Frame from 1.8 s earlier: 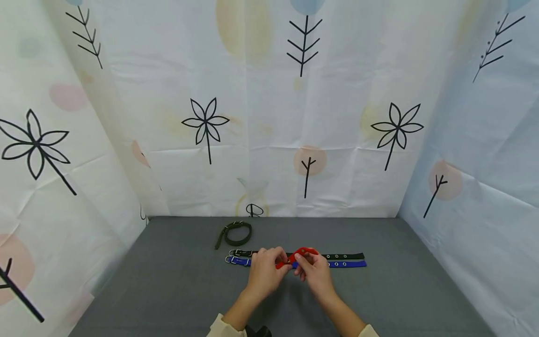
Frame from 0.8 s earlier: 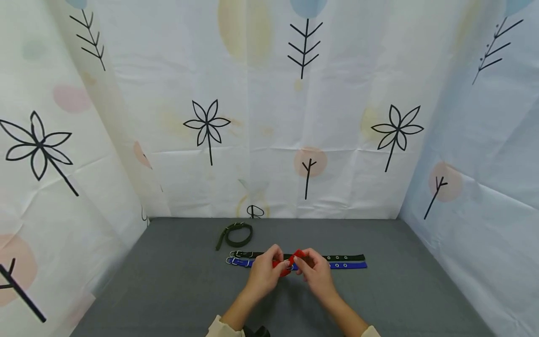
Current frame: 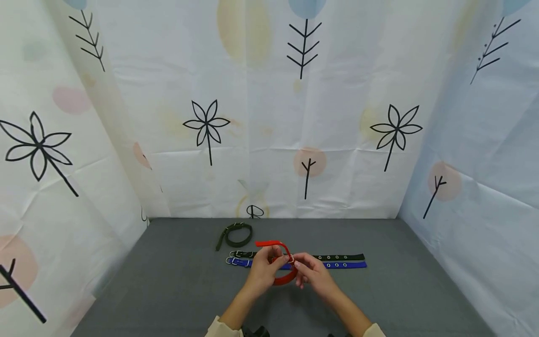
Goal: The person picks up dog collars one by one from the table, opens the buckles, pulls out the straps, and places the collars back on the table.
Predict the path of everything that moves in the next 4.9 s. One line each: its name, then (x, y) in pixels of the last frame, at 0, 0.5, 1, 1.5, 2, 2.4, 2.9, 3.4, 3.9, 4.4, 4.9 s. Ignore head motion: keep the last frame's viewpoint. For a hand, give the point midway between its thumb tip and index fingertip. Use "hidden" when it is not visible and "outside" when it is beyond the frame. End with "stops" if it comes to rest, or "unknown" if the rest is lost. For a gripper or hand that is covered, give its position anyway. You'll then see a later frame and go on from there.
red dog collar: (291, 273) (288, 278) (286, 283) (283, 287) (283, 291) (284, 290) (285, 292) (283, 292) (284, 291) (287, 286) (288, 288)
left hand: (284, 259) (282, 256) (280, 254) (279, 254) (280, 256) (279, 257) (277, 256) (278, 260) (279, 261) (277, 264) (276, 269)
right hand: (291, 262) (291, 267) (296, 272) (292, 272) (291, 265) (292, 268) (297, 273) (289, 266) (292, 266) (295, 269) (297, 274)

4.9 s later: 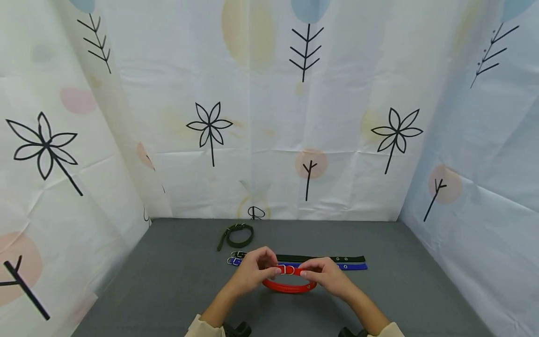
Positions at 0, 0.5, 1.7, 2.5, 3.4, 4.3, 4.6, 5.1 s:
red dog collar: (289, 288) (290, 291) (293, 283) (293, 274) stops
left hand: (278, 269) (270, 267) (233, 255) (226, 266) (228, 259) (226, 233) stops
right hand: (298, 275) (302, 274) (356, 267) (361, 280) (364, 276) stops

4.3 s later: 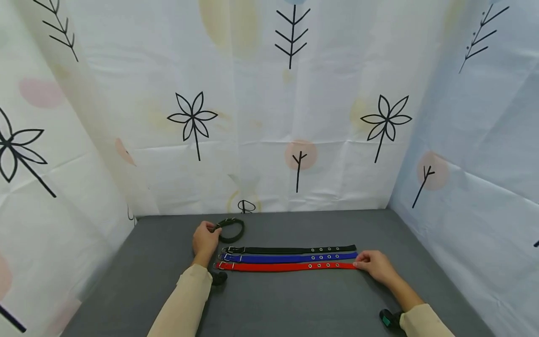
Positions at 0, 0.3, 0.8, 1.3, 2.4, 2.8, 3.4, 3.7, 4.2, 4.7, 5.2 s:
dark green dog collar: (230, 230) (230, 231) (233, 234) (248, 232) (270, 248) (273, 250) (280, 255) (282, 256) (283, 257) (284, 257) (284, 262)
left hand: (215, 230) (215, 232) (216, 230) (236, 221) (264, 233) (268, 236) (274, 242) (278, 244) (278, 245) (279, 241) (283, 246)
right hand: (355, 266) (355, 267) (354, 266) (355, 267) (355, 267) (352, 253) (315, 243) (299, 244) (289, 246) (287, 253) (283, 257)

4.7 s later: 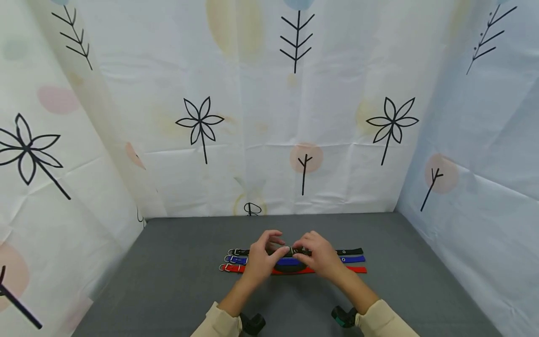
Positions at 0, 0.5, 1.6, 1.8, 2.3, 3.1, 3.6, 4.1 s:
left hand: (284, 243) (288, 248) (283, 251) (282, 250) (282, 248) (284, 256) (283, 256) (280, 254)
right hand: (292, 255) (289, 259) (291, 252) (294, 249) (298, 242) (287, 257) (292, 256) (294, 250)

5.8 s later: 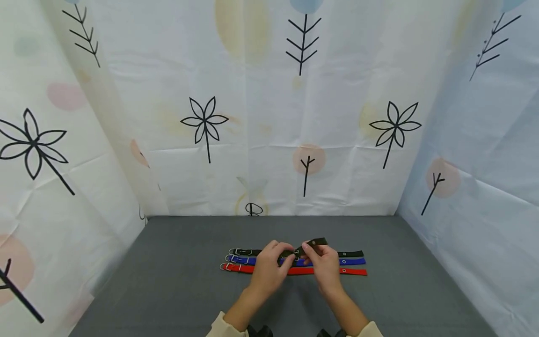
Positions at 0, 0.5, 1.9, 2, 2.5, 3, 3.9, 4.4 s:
dark green dog collar: (296, 253) (296, 252) (295, 254) (294, 255) (285, 257) (286, 259) stops
left hand: (295, 256) (292, 255) (288, 259) (288, 259) (283, 254) (281, 253) (280, 253) (276, 251)
right hand: (303, 246) (299, 247) (297, 249) (296, 250) (290, 253) (288, 256) (288, 260) (290, 264)

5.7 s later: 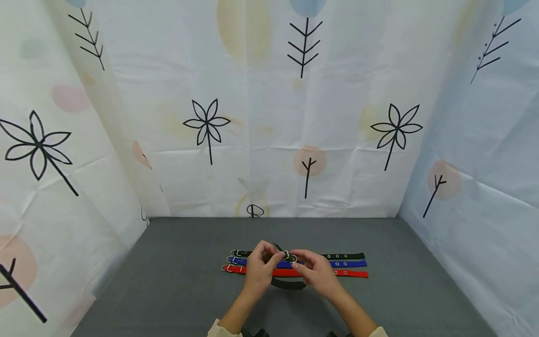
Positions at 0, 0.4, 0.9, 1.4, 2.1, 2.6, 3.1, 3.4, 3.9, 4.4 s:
dark green dog collar: (288, 284) (289, 284) (290, 288) (291, 294) (287, 289) (287, 287) (289, 294) (290, 283) (294, 268) (298, 259)
left hand: (279, 256) (280, 257) (280, 257) (280, 257) (281, 261) (282, 260) (282, 265) (278, 261) (265, 244) (245, 233)
right hand: (290, 261) (291, 261) (291, 261) (290, 267) (289, 262) (290, 264) (296, 266) (307, 258) (337, 239) (359, 238)

